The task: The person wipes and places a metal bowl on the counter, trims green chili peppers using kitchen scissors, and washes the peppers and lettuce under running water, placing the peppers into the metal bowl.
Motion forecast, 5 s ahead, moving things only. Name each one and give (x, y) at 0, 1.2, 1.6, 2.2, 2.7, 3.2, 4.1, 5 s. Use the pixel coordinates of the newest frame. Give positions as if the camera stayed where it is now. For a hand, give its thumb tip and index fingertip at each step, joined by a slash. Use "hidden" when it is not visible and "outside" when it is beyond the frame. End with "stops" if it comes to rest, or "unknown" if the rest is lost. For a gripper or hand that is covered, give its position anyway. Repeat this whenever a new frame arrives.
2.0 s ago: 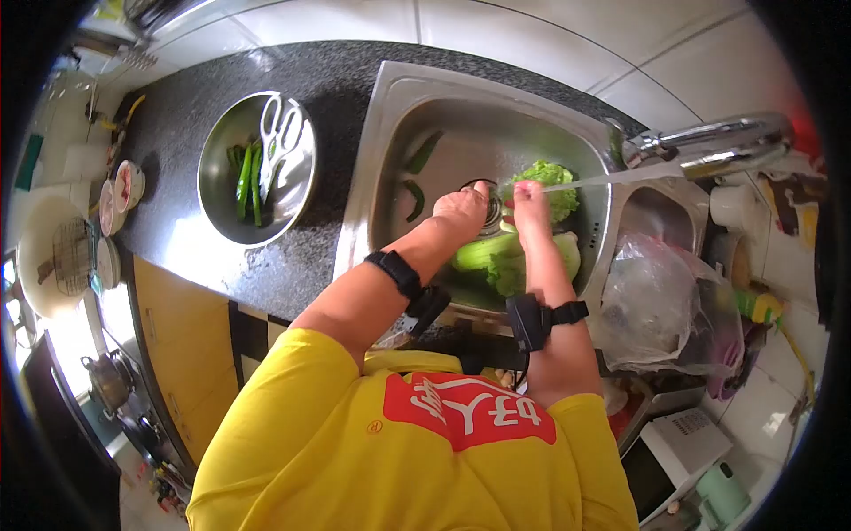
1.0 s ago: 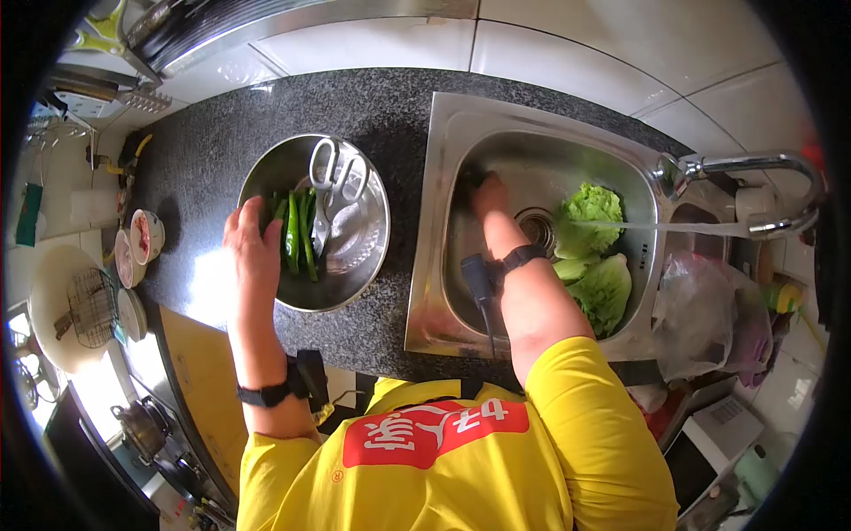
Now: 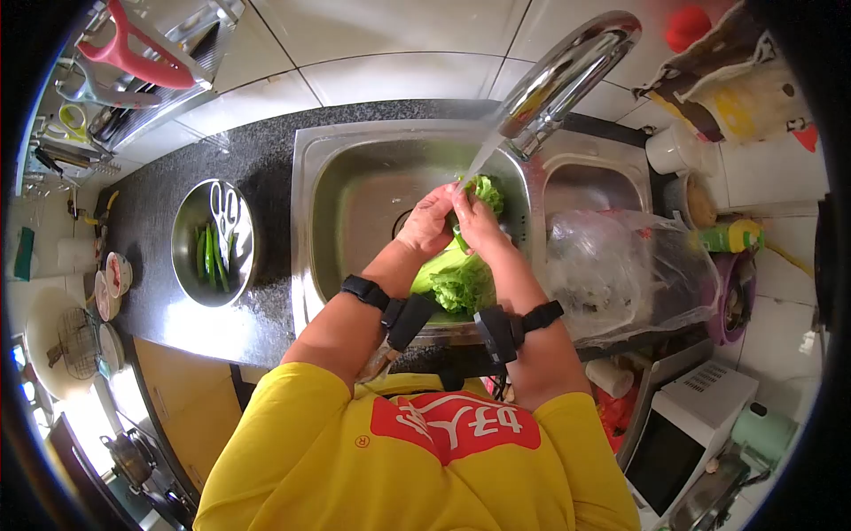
grey kitchen scissors: (225, 219) (225, 219) (220, 226) (316, 207) (451, 300) (458, 297) (432, 277) (430, 268)
green chili pepper: (459, 228) (332, 254) (330, 253) (324, 250) (389, 231) (398, 221) (388, 219) (384, 235)
green chili pepper: hidden (356, 276) (349, 277) (337, 280) (395, 259) (407, 261) (408, 265) (367, 269)
left hand: (450, 187)/(468, 190) (366, 240)/(367, 243) (355, 224)/(360, 226) (333, 223)/(346, 230) (374, 198)/(397, 202) (388, 202)/(405, 200) (388, 211)/(403, 198) (398, 237)/(405, 242)
right hand: (456, 188)/(450, 197) (309, 201)/(293, 191) (210, 221)/(208, 219) (324, 253)/(311, 200) (470, 333)/(444, 319) (474, 326)/(447, 313) (441, 296)/(421, 298) (431, 274)/(430, 297)

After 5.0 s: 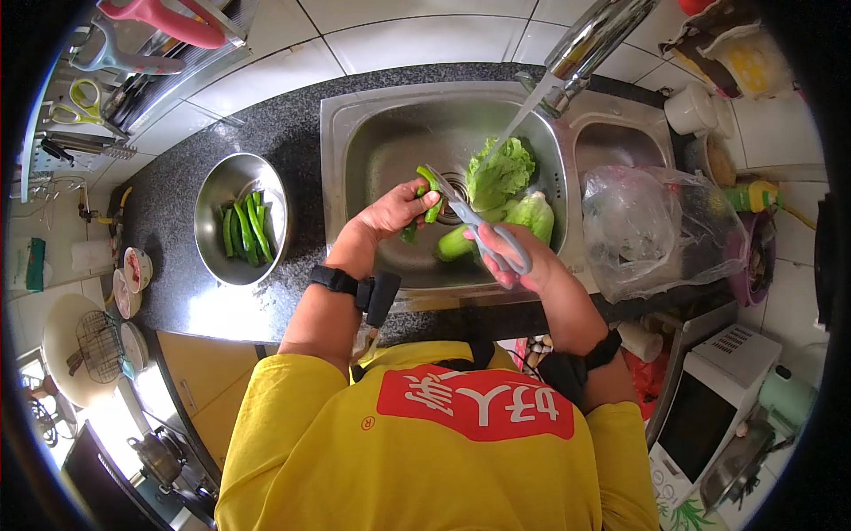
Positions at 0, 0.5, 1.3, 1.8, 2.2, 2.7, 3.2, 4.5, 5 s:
grey kitchen scissors: (475, 223) (470, 188) (421, 201) (401, 207) hidden hidden hidden (407, 199) (407, 199)
green chili pepper: (431, 189) (411, 184) (412, 181) (404, 184) (655, 250) (710, 263) (702, 252) (688, 255) (679, 256)
green chili pepper: (410, 228) (396, 224) (385, 217) (378, 223) (610, 281) (703, 263) (685, 264) hidden hidden
left hand: (440, 194)/(445, 200) (419, 188)/(424, 185) (408, 181)/(411, 175) (402, 191)/(398, 169) (624, 275)/(658, 219) (706, 266)/(713, 252) (693, 258)/(697, 252) (679, 251)/(676, 243) (665, 255)/(666, 245)
right hand: (483, 224)/(479, 251) (458, 195)/(458, 206) (413, 219)/(413, 218) (399, 228)/(399, 228) (661, 291)/(654, 241) (709, 268)/(704, 252) (699, 252)/(699, 247) (693, 255)/(691, 251) (687, 255)/(684, 251)

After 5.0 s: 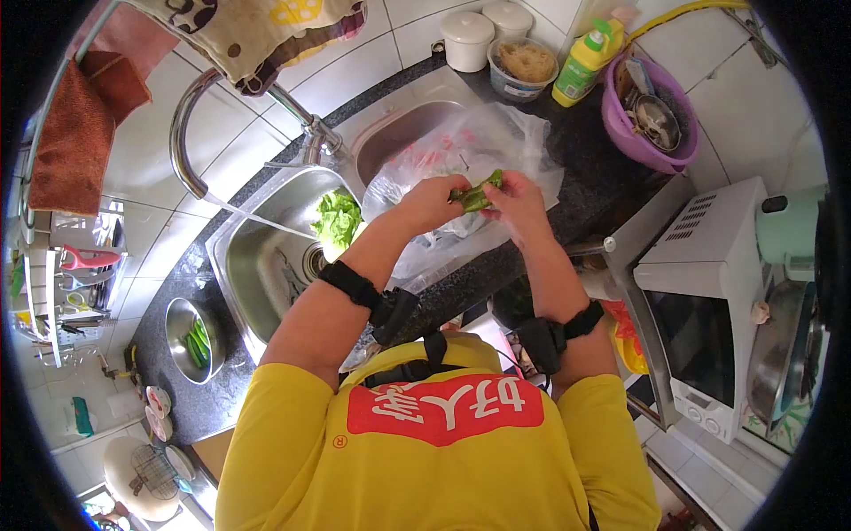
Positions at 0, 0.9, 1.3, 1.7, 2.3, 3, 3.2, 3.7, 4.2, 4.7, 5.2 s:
green chili pepper: (481, 192) (267, 260) (280, 233) (299, 236) (306, 231) (308, 235) (309, 236) (300, 236) (300, 230) (296, 234) (308, 225)
green chili pepper: hidden (244, 247) (263, 253) (281, 225) hidden hidden hidden hidden hidden (286, 257) hidden
left hand: (460, 204)/(464, 193) (257, 249)/(260, 234) (256, 244)/(258, 235) (284, 219)/(287, 226) (300, 224)/(299, 220) (304, 244)/(297, 217) (293, 257)/(294, 242) (286, 232)/(294, 227) (276, 232)/(285, 234) (279, 232)/(283, 225) (290, 215)/(300, 217)
right hand: (484, 186)/(484, 184) (257, 265)/(252, 249) (266, 223)/(270, 226) (285, 218)/(294, 218) (288, 224)/(304, 218) (304, 210)/(302, 216) (299, 214)/(297, 218) (294, 235)/(295, 224) (291, 233)/(295, 223) (296, 228)/(297, 229) (309, 240)/(302, 223)

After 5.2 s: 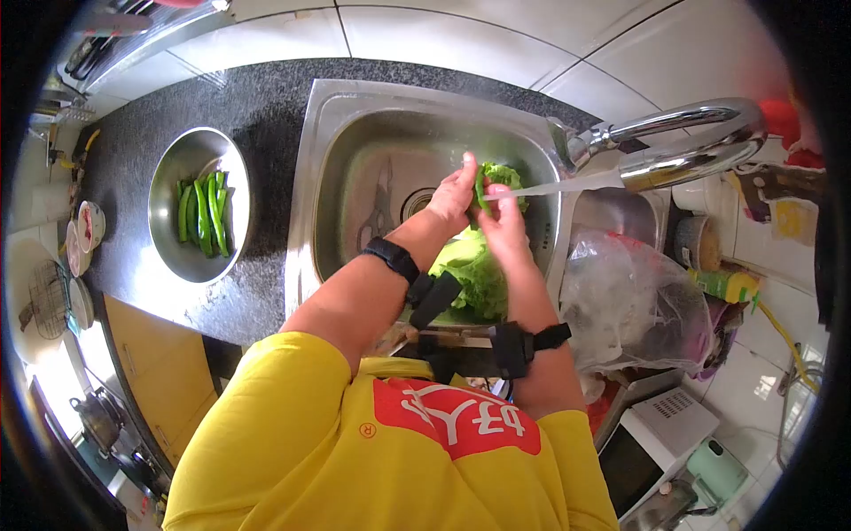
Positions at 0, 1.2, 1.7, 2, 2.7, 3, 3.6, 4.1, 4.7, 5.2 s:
grey kitchen scissors: (378, 212) (378, 212) (380, 204) (393, 246) (488, 224) (505, 244) (433, 260) (205, 145) (205, 164) (217, 209)
green chili pepper: (481, 190) hidden (215, 221) (232, 243) (232, 243) (232, 243) (232, 243) (232, 243) (232, 243) hidden
leafy lettuce head: (500, 189) (500, 189) (500, 189) (500, 189) (500, 189) (500, 189) (500, 189) (500, 189) (500, 189) (482, 197)
left hand: (475, 164)/(480, 173) (428, 207)/(415, 192) (212, 209)/(204, 192) (188, 215)/(188, 205) (207, 215)/(200, 218) (344, 218)/(337, 215) (319, 285)/(320, 249) (194, 189)/(182, 163) (186, 189)/(177, 169) (239, 248)/(244, 220)
right hand: (475, 212)/(485, 189) (374, 257)/(371, 233) (378, 228)/(383, 218) (389, 240)/(399, 224) (520, 241)/(486, 239) (540, 255)/(492, 249) (474, 305)/(472, 283) (213, 252)/(205, 243) (483, 164)/(461, 179) (495, 225)/(472, 200)

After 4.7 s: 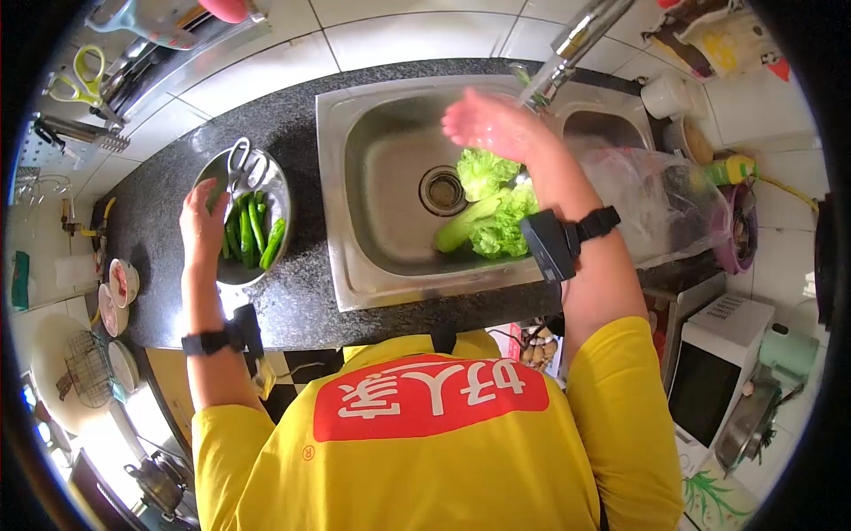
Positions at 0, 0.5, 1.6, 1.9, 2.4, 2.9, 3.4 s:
grey kitchen scissors: (239, 173) (257, 206) (247, 212) stops
leafy lettuce head: (487, 170) (492, 164) (489, 156) (419, 215) (439, 232) (431, 228) (434, 226)
left hand: (225, 197)/(214, 181) (284, 232)/(286, 204) (481, 189)/(458, 159) (404, 240)/(401, 206) (428, 249)/(408, 205) (420, 246)/(409, 213) (434, 250)/(419, 220)
right hand: (469, 100)/(457, 118) (502, 173)/(475, 158) (508, 152)/(508, 135) (447, 233)/(441, 221) (462, 233)/(452, 221) (572, 270)/(570, 258) (779, 249)/(780, 247)

